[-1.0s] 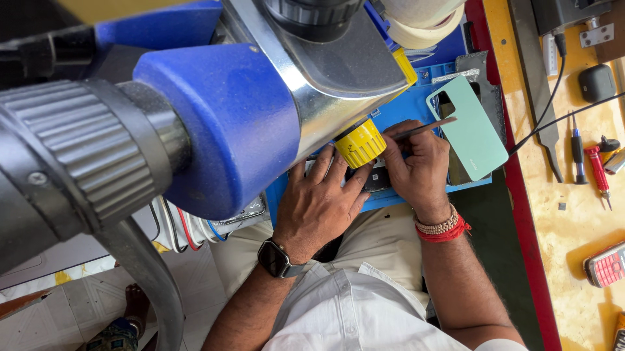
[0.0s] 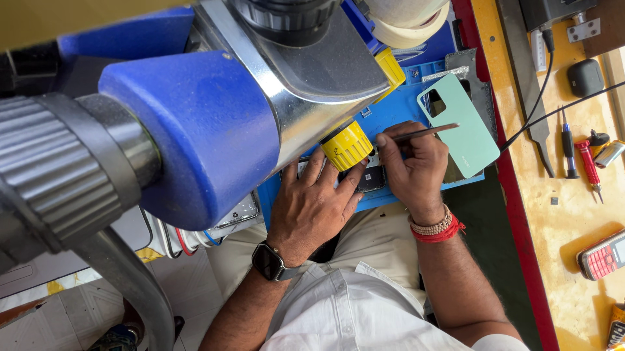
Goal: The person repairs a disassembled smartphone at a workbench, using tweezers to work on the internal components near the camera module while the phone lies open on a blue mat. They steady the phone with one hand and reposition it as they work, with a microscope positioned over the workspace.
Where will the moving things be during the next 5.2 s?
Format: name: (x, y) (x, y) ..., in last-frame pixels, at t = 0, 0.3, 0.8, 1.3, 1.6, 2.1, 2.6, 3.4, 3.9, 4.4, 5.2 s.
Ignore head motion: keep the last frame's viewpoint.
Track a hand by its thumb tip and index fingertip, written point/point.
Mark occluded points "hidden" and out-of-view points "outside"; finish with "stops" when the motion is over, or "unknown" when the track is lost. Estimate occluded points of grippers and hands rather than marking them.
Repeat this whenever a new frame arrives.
metal tweezers: (418, 134) (413, 135) (415, 134) (414, 135) (414, 138) (405, 150) (408, 148) (407, 148) (408, 146) (405, 144) (372, 138)
disassembled smartphone: (348, 177) (348, 179) (348, 179) (348, 181) (348, 180) (348, 181) (347, 181) (347, 181) (347, 180) (345, 179) (312, 167)
left hand: (361, 198)/(362, 161) (360, 199)/(360, 164) (361, 198)/(361, 163) (360, 200)/(358, 168) (361, 200)/(358, 168) (360, 200)/(356, 168) (360, 199)/(357, 167) (360, 197)/(359, 163) (361, 198)/(360, 163) (361, 197)/(361, 162) (332, 190)/(335, 157)
right hand: (382, 137)/(386, 138) (376, 137)/(381, 140) (385, 133)/(391, 137) (378, 137)/(384, 139) (377, 140)/(384, 142) (376, 144)/(382, 146) (377, 143)/(383, 144) (377, 141)/(384, 143) (380, 139)/(386, 143) (374, 141)/(381, 145) (351, 139)/(363, 145)

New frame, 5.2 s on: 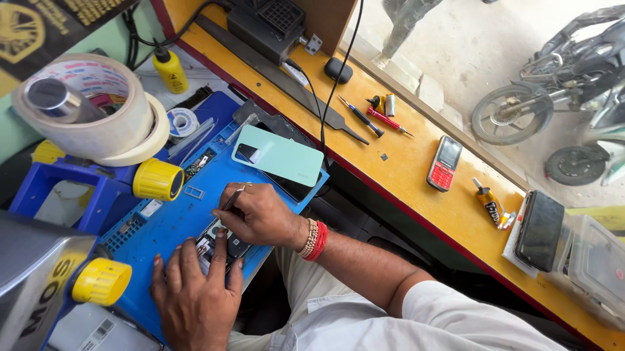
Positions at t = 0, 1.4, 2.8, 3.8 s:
metal tweezers: (230, 203) (246, 240) (251, 176) (234, 166)
disassembled smartphone: (207, 255) (190, 256) (219, 249) (216, 232)
left hand: (239, 260)/(221, 233) (209, 262)/(203, 265) (260, 245)/(236, 221) (252, 228)/(230, 207)
right hand: (215, 215)/(226, 213) (232, 269)/(228, 259) (233, 196)/(237, 194) (224, 175)/(229, 175)

